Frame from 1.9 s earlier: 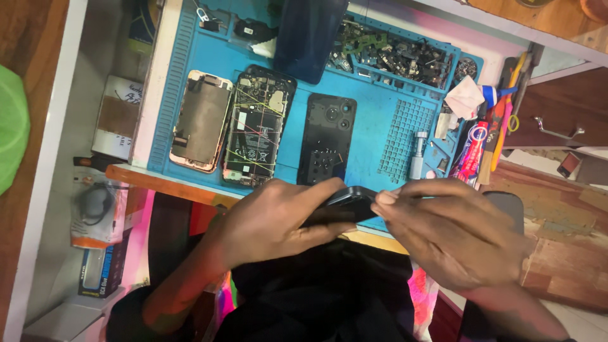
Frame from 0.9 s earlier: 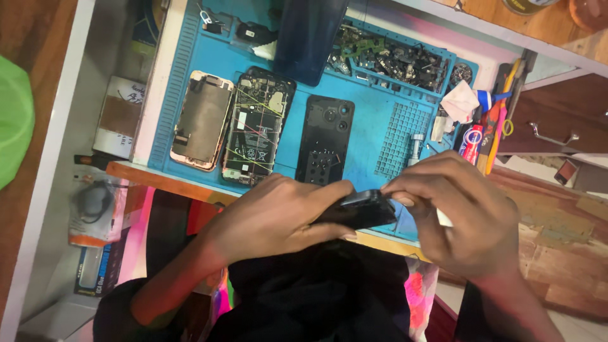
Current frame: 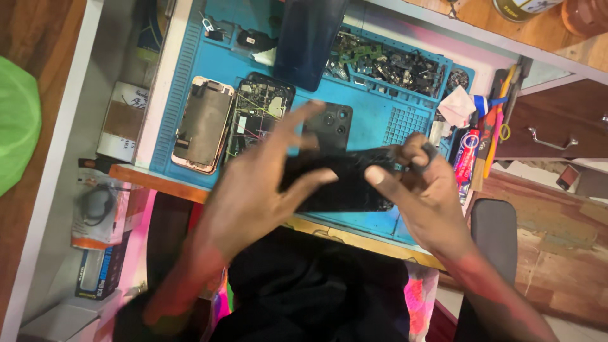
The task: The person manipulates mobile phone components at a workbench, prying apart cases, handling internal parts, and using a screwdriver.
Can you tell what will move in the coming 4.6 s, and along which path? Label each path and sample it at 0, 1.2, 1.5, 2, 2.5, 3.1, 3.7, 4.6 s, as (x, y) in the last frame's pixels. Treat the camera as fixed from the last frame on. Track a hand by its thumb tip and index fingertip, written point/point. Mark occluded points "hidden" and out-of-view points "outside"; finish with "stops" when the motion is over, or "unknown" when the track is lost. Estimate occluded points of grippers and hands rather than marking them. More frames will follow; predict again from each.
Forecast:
black phone with cracked screen: (340, 181) (276, 160) (274, 160) (269, 163) (258, 163) (282, 133) (270, 133) (266, 141)
small thin metal pry blade: hidden (356, 192) (359, 192) (355, 187) (345, 180) (343, 174) hidden hidden
left hand: (327, 175)/(307, 100) (269, 140)/(275, 144) (274, 144)/(262, 135) (281, 149)/(248, 131) (283, 156)/(238, 137) (299, 123)/(280, 103) (282, 120)/(270, 106) (263, 120)/(263, 108)
right hand: (375, 178)/(412, 169) (376, 193)/(368, 180) (375, 196)/(375, 179) (365, 195)/(373, 181) (357, 195)/(355, 178) (354, 179)/(352, 166) (332, 170)/(335, 161) (311, 163)/(312, 143)

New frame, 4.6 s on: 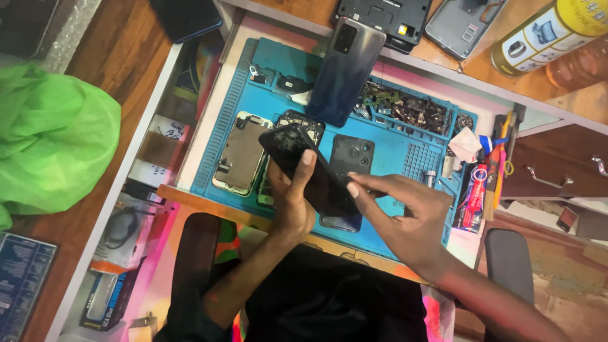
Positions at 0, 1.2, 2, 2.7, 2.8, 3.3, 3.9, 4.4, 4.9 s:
black phone with cracked screen: (308, 171) (313, 177) (316, 181) (333, 190) (332, 190) (326, 192) (335, 189) (341, 192) (347, 195)
small thin metal pry blade: hidden (347, 183) (348, 183) (362, 177) (361, 178) (368, 187) (376, 181) (385, 184) (394, 188)
left hand: (308, 154)/(305, 144) (319, 166)/(307, 147) (333, 175)/(323, 165) (345, 183)/(340, 167) (346, 183)/(341, 167) (355, 199)/(336, 181) (365, 200)/(338, 175) (374, 207)/(355, 181) (373, 209)/(343, 179)
right hand: (353, 189)/(355, 173) (354, 193)/(350, 178) (354, 188)/(360, 183) (369, 185)/(376, 171) (369, 184)/(375, 172) (374, 199)/(379, 189) (391, 188)/(393, 174) (399, 187)/(404, 173) (401, 208)/(401, 189)

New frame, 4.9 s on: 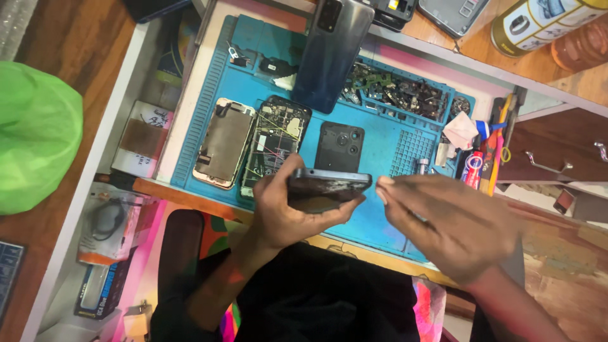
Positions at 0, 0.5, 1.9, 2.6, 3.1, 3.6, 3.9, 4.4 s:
black phone with cracked screen: (328, 187) (337, 190) (359, 185) (372, 202) (365, 199) (361, 196) (359, 202) (288, 173)
small thin metal pry blade: (376, 181) (386, 185) hidden hidden hidden hidden (414, 148) (383, 153)
left hand: (355, 203)/(324, 170) (350, 203)/(322, 157) (364, 202)/(347, 168) (364, 226)/(352, 171) (354, 214)/(353, 162) (345, 201)/(355, 157) (372, 231)/(356, 154) (278, 137)/(299, 105)
right hand: (384, 202)/(384, 182) (396, 183)/(401, 172) (393, 180)/(392, 170) (433, 187)/(433, 185) (398, 195)/(400, 185) (385, 190)/(381, 182) (417, 157)/(417, 143) (383, 159)/(382, 149)

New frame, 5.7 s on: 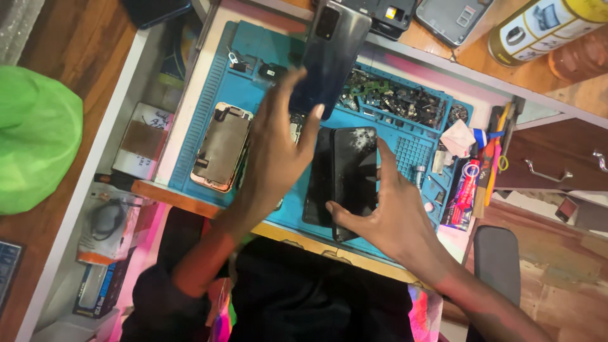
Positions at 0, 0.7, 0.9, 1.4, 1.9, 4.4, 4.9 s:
black phone with cracked screen: (355, 181) (352, 179) (349, 177) (345, 164) (337, 166) hidden hidden
blue-gray smartphone: (330, 60) (334, 53) (289, 101) (283, 138) (254, 129) (237, 123) (250, 122)
left hand: (325, 111)/(299, 66) (334, 95)/(295, 3) (275, 104)/(303, 61) (243, 127)/(300, 104) (227, 124)/(262, 88) (210, 114)/(251, 91) (215, 110)/(265, 91)
right hand: (331, 209)/(380, 132) (331, 203)/(388, 137) (326, 202)/(387, 140) (316, 194)/(376, 149) (310, 193)/(371, 148) unknown

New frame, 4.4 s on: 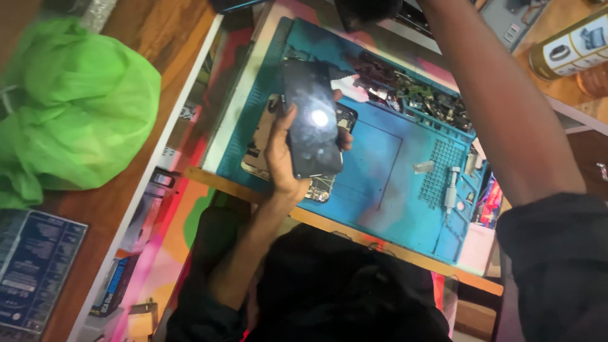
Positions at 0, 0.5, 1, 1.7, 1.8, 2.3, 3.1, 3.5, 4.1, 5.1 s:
blue-gray smartphone: (312, 119) (324, 119) (342, 141) (359, 158) (358, 155) (356, 153) (357, 156) (355, 157) (363, 161) (390, 169)
small thin metal pry blade: (424, 167) (424, 167) (424, 167) (429, 179) (429, 178) (417, 178) (387, 188) (386, 186) (388, 194) hidden
left hand: (288, 108)/(323, 89) (292, 104)/(339, 90) (350, 146)/(323, 90) (379, 163)/(349, 118) (376, 157)/(347, 115) (374, 154)/(347, 122) (376, 154)/(333, 127) (377, 157)/(332, 126) (386, 167)/(344, 133) (404, 185)/(370, 142)

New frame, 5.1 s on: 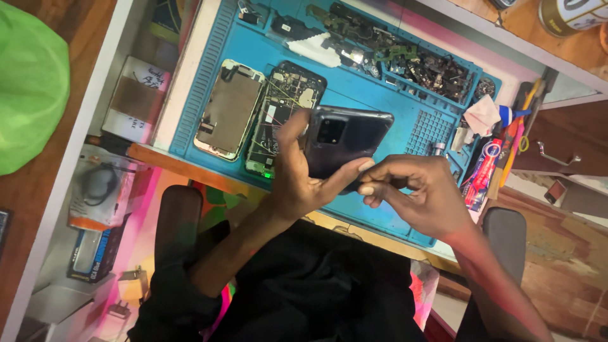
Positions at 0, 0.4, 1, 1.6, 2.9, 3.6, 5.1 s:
blue-gray smartphone: (344, 143) (346, 136) (361, 124) (346, 128) (356, 135) (359, 122) (403, 161)
left hand: (364, 161)/(316, 109) (370, 146)/(317, 98) (380, 165)/(325, 65) (358, 161)/(338, 80) (364, 153)/(353, 84) (378, 154)/(347, 78) (399, 161)/(400, 115)
right hand: (367, 188)/(363, 182) (368, 176)/(378, 167) (385, 181)/(390, 166) (391, 164)/(400, 134) (369, 195)/(363, 144) (379, 171)/(373, 133) (410, 179)/(410, 124)

